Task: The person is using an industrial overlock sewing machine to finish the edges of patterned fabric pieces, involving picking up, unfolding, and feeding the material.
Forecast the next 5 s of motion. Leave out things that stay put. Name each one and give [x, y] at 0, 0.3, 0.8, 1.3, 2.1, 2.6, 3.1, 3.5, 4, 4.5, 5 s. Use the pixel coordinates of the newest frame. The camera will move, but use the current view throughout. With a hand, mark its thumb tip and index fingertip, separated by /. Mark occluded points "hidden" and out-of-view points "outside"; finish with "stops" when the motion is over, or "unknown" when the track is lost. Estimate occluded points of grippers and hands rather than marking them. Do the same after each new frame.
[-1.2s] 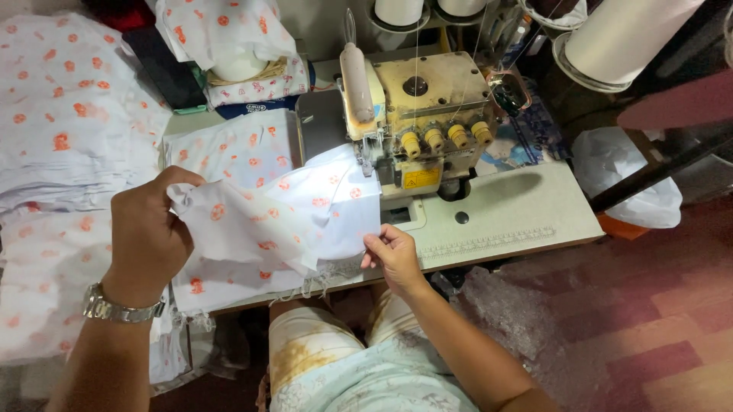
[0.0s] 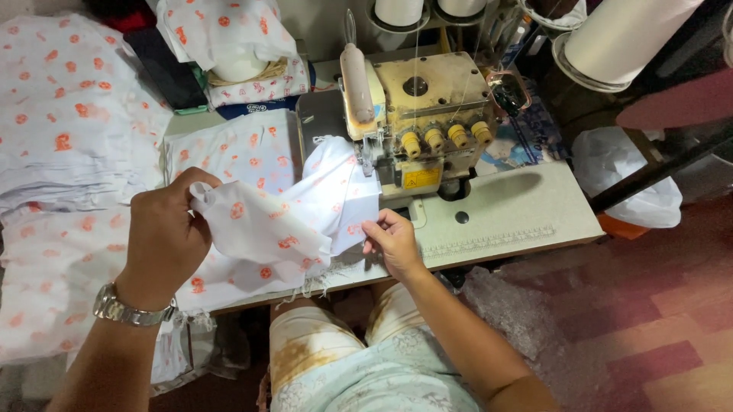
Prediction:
left hand: [194, 209]/[218, 197] [206, 205]/[221, 203] [224, 203]/[229, 202] [233, 196]/[223, 191] [222, 209]/[229, 188] [236, 229]/[224, 201] [221, 208]/[220, 184] [213, 196]/[206, 208] [225, 181]/[186, 220] [226, 179]/[193, 207] [231, 190]/[227, 170]

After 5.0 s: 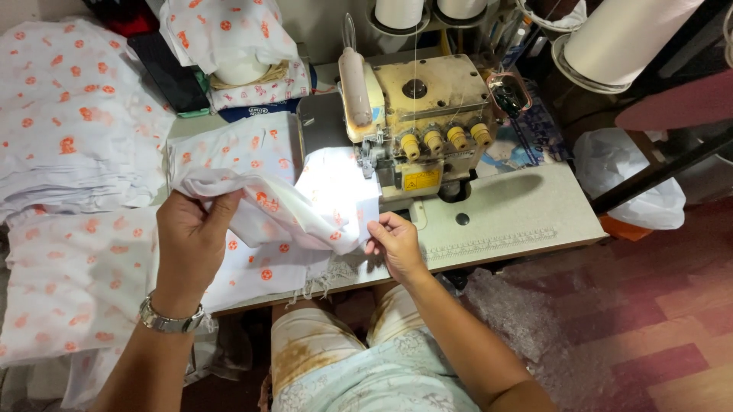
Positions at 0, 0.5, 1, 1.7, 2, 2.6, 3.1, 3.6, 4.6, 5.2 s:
white fabric piece with orange print: [293, 209] [296, 210] [296, 210] [298, 213] [298, 215] [300, 215] [295, 214] [286, 206] [266, 213] [303, 260]
left hand: [230, 193]/[226, 172] [231, 194]/[236, 181] [233, 203]/[238, 185] [239, 214]/[245, 199] [246, 213]/[254, 200] [252, 219]/[261, 206] [247, 221]/[252, 206] [237, 219]/[229, 193] [218, 253]/[202, 234] [262, 339]/[254, 331]
right hand: [367, 223]/[367, 226] [368, 223]/[369, 226] [368, 225]/[370, 225] [374, 223]/[373, 223] [374, 219]/[373, 220] [370, 217]/[371, 214] [357, 223]/[359, 212] [339, 230]/[339, 192] [322, 211]/[321, 179] [329, 234]/[329, 197]

